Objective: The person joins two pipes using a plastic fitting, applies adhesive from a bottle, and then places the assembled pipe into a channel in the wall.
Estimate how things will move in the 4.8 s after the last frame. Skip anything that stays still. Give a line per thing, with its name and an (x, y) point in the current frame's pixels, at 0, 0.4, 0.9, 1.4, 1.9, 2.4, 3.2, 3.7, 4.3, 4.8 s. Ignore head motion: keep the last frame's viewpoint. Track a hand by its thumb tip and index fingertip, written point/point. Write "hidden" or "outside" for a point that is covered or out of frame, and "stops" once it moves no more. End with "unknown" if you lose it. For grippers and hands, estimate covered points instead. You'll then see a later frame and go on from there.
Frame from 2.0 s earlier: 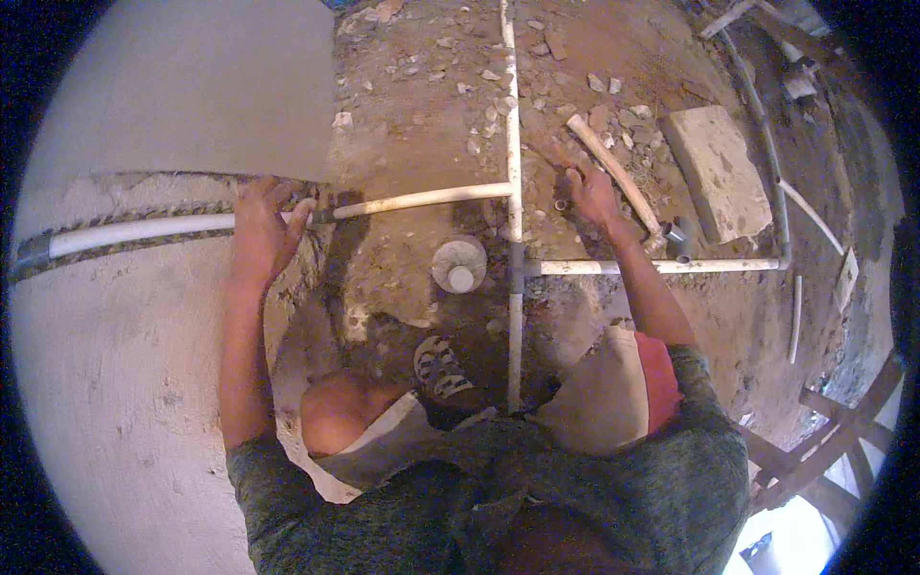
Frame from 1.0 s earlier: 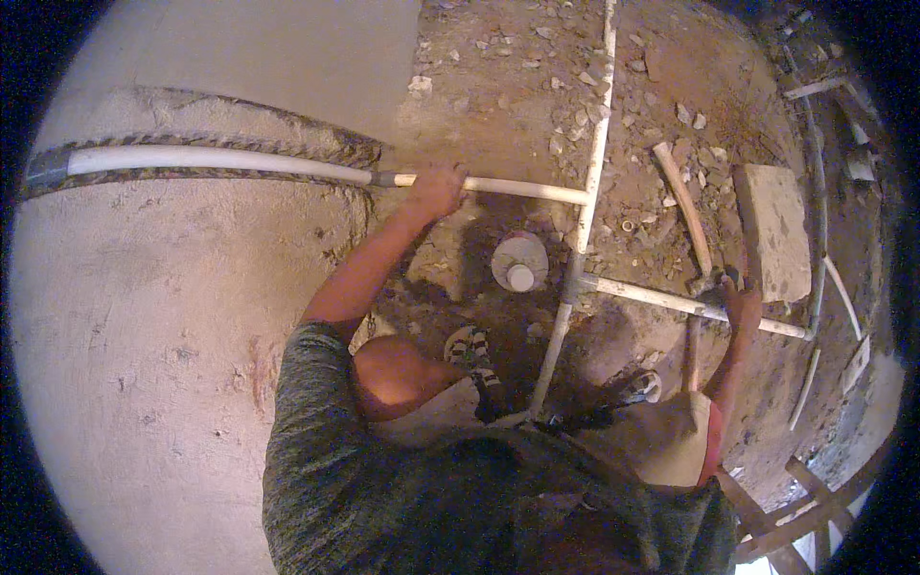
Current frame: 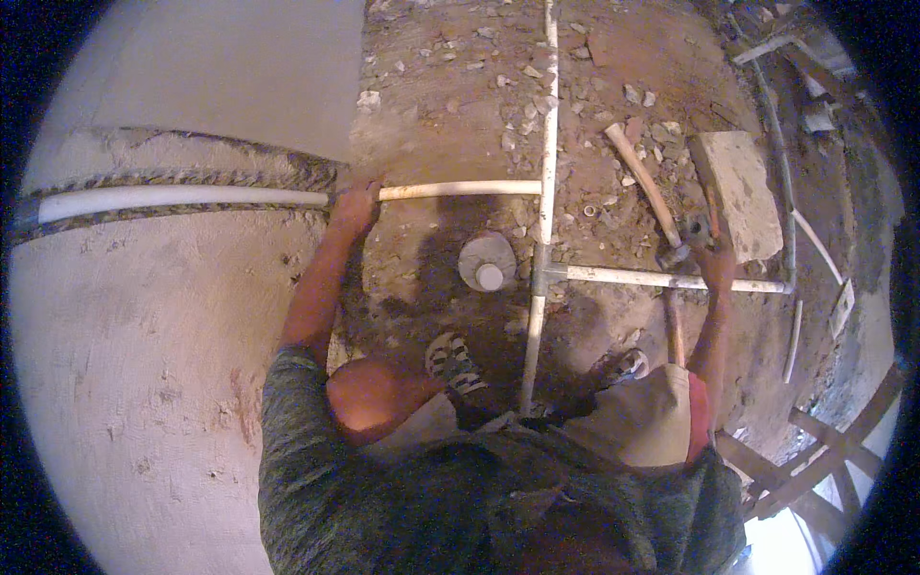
orange hacksaw blade: (712, 216) (605, 187) (558, 180) (564, 182) (567, 181) hidden hidden hidden hidden hidden
grey plastic tee fitting: (697, 230) (591, 193) (543, 182) (546, 184) (551, 186) (572, 183) (565, 187) (564, 185) (563, 184) (550, 175)
left hand: (372, 195)/(377, 181) (394, 193)/(394, 176) (425, 203)/(419, 180) (436, 204)/(429, 179) (470, 204)/(466, 175) (498, 198)/(501, 180) (493, 198)/(496, 181) (495, 202)/(497, 182) (503, 202)/(503, 184) (504, 198)/(497, 182)
right hand: (693, 246)/(704, 233) (580, 208)/(588, 202) (526, 199)/(549, 186) (533, 203)/(556, 199) (540, 205)/(560, 199) (559, 195)/(562, 191) (548, 196)/(552, 193) (547, 194)/(552, 187) (540, 197)/(541, 203) (545, 190)/(553, 194)

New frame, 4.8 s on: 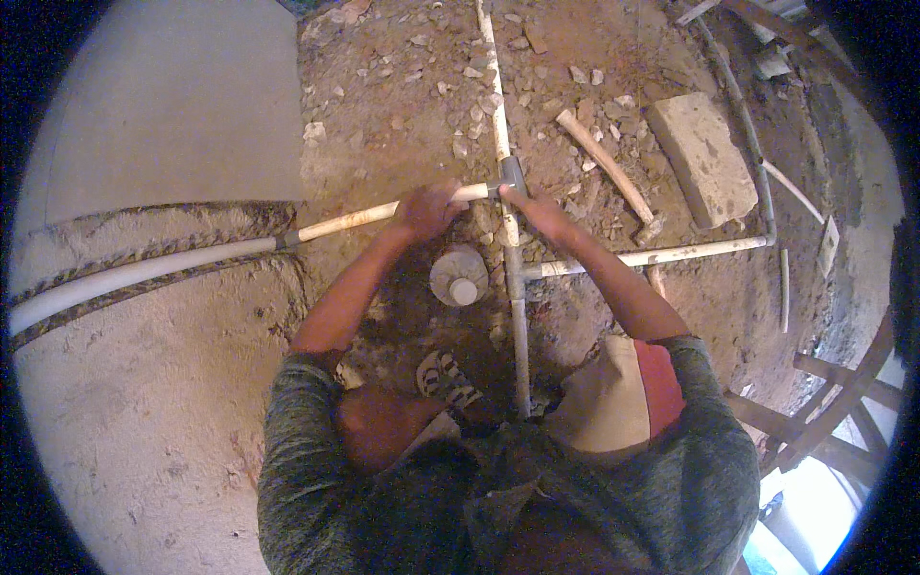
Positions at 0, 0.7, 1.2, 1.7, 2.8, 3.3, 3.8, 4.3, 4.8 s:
orange hacksaw blade: hidden (539, 185) (542, 197) hidden hidden hidden (524, 158) hidden hidden
left hand: (469, 208)/(461, 192) (471, 206)/(464, 186) (471, 206)/(459, 187) (466, 206)/(458, 182) (464, 209)/(454, 187) (466, 212)/(458, 185) (474, 212)/(464, 187) (467, 208)/(454, 182) (456, 213)/(439, 185)
right hand: (509, 193)/(519, 195) (517, 199)/(532, 210) (518, 213)/(525, 212) (511, 224)/(529, 231) (512, 224)/(525, 229) (506, 175)/(518, 179) (506, 176)/(525, 182) (530, 160)/(537, 168) (559, 170)/(554, 179)

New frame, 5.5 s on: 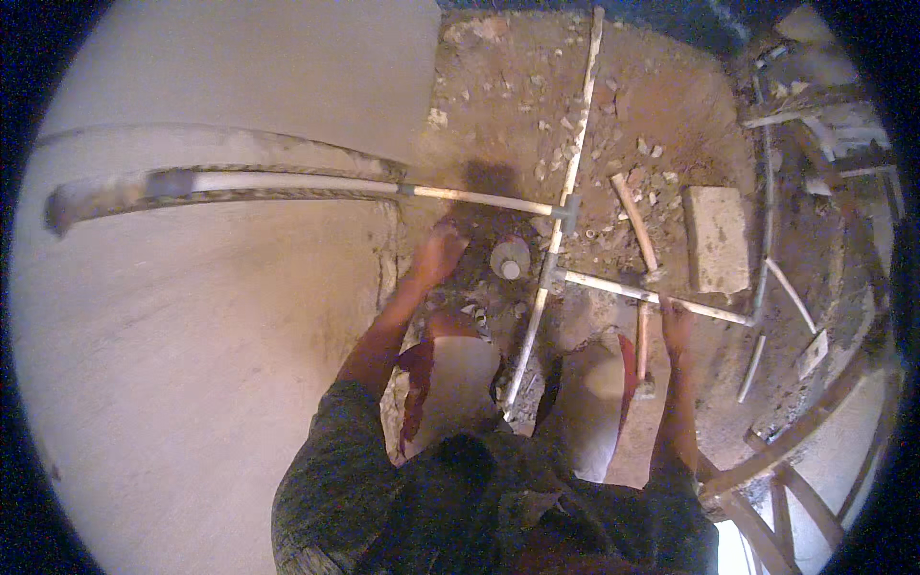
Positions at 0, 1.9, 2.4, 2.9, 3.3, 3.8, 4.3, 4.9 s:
left hand: (463, 244)/(454, 237) (525, 501)/(521, 488) outside outside outside outside outside outside
right hand: (664, 297)/(665, 307) (607, 558)/(595, 561) outside outside outside outside outside outside

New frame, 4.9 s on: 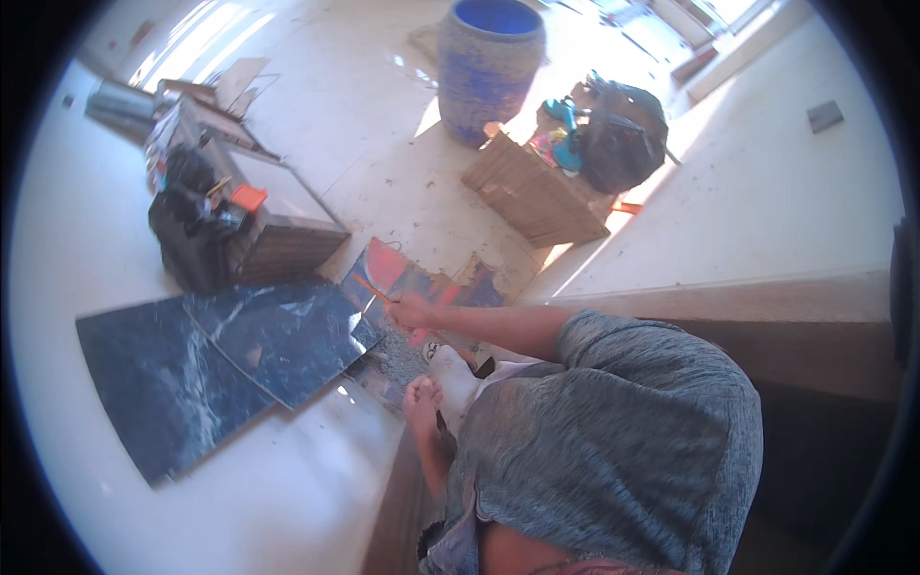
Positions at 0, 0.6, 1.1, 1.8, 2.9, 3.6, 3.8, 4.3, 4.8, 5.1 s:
orange hacksaw blade: (381, 295) (473, 148) (443, 104) (481, 89) (469, 101) (471, 95) (479, 94) (469, 87) (452, 98) (449, 95)
white T-shaped pipe assembly: hidden hidden (633, 62) (623, 107) (625, 105) (625, 105) (625, 105) (625, 105) (622, 115) (631, 104)
black plastic bag of tools: (621, 137) (621, 137) (621, 137) (621, 137) (621, 137) (621, 137) (621, 137) (622, 116) (618, 107) (618, 107)
small wooden-handled hammer: hidden hidden (611, 116) (611, 116) (611, 116) (607, 142) (605, 147) (595, 152) stops
left hand: (426, 381)/(426, 378) (413, 245)/(412, 246) (445, 137)/(449, 143) (476, 115)/(473, 121) (465, 122)/(463, 127) (467, 118)/(465, 124) (473, 117)/(470, 121) (465, 110)/(462, 118) (451, 122)/(450, 128) (448, 122)/(445, 126)
right hand: (388, 305)/(390, 314) (466, 146)/(459, 152) (556, 73)/(554, 76) (655, 161)/(659, 165) (592, 150)/(592, 157) (599, 155)/(604, 165) (606, 165)/(607, 173) (666, 121)/(663, 132) (655, 157)/(658, 163) (662, 141)/(665, 150)

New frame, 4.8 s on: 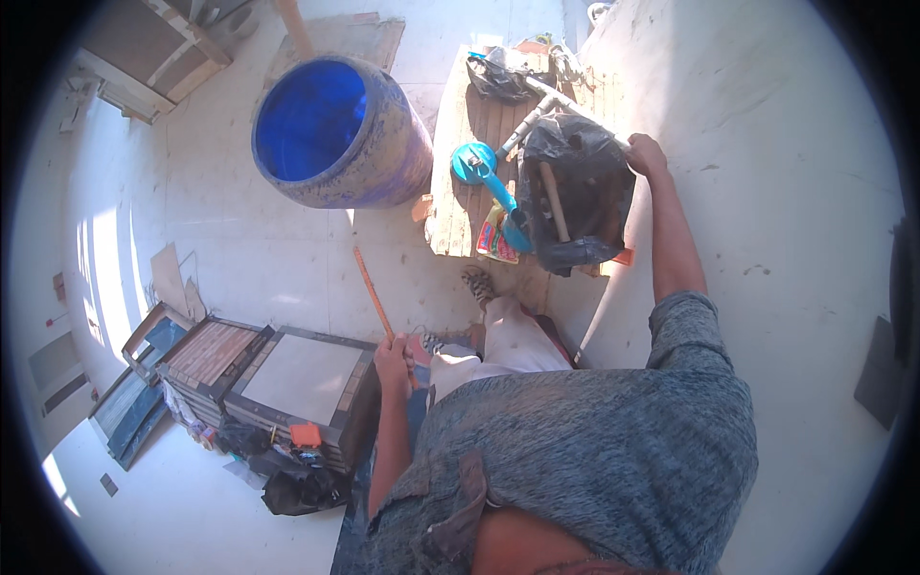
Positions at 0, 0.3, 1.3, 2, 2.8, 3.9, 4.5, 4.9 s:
orange hacksaw blade: (375, 296) (369, 298) (365, 298) (310, 352) (252, 366) (249, 420) (281, 540) (369, 565)
short white pipe with grey elbow fitting: hidden hidden hidden hidden hidden (291, 510) (306, 528) (375, 539)
left hand: (401, 333)/(405, 340) (398, 336)/(401, 346) (398, 323)/(404, 327) (344, 369)/(355, 364) (301, 460)/(301, 463) (292, 513)/(285, 505) (312, 538)/(297, 526) (387, 549)/(365, 541)
right hand: (625, 147)/(630, 146) (629, 132)/(636, 138) (647, 162)/(648, 163) (435, 148)/(444, 136) (269, 361)/(274, 359) (262, 417)/(267, 411) (283, 516)/(286, 515) (357, 536)/(360, 535)

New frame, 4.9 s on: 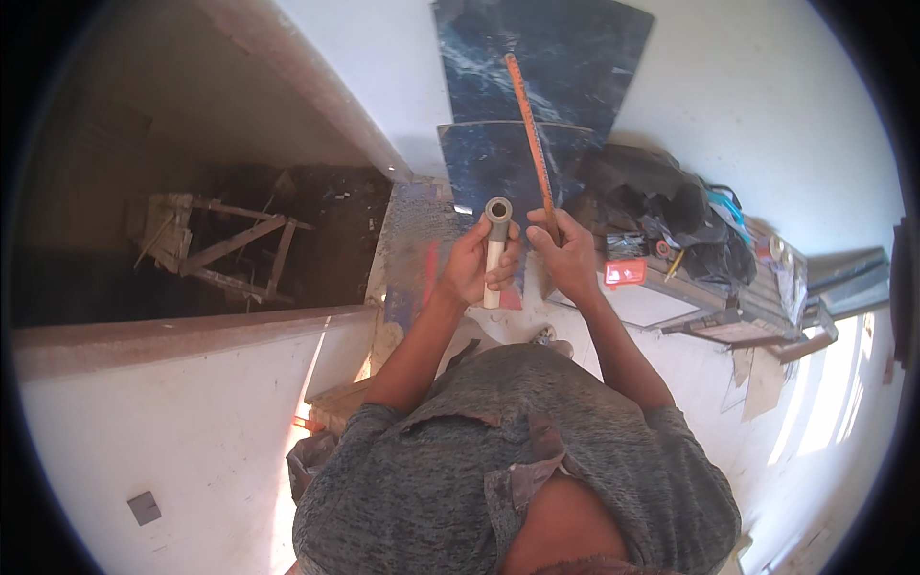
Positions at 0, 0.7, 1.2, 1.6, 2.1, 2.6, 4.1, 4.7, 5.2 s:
orange hacksaw blade: (535, 147) (281, 152) (213, 173) (188, 198) (158, 259) (154, 331) (167, 401) (185, 442) (201, 441)
short white pipe with grey elbow fitting: (496, 241) (323, 224) (256, 198) (230, 209) (198, 254) (187, 316) (171, 383) (154, 391) (156, 417)
left hand: (483, 212)/(516, 233) (311, 208)/(328, 214) (269, 204)/(279, 210) (247, 216)/(252, 220) (216, 255)/(215, 260) (204, 311)/(205, 318) (167, 388)/(171, 385) (184, 427)/(187, 423) (199, 431)/(200, 427)
right hand: (532, 232)/(535, 221) (310, 199)/(315, 190) (246, 185)/(246, 181) (218, 197)/(215, 196) (183, 248)/(180, 249) (168, 311)/(171, 313) (169, 384)/(170, 383) (153, 391)/(153, 390) (155, 414)/(155, 414)

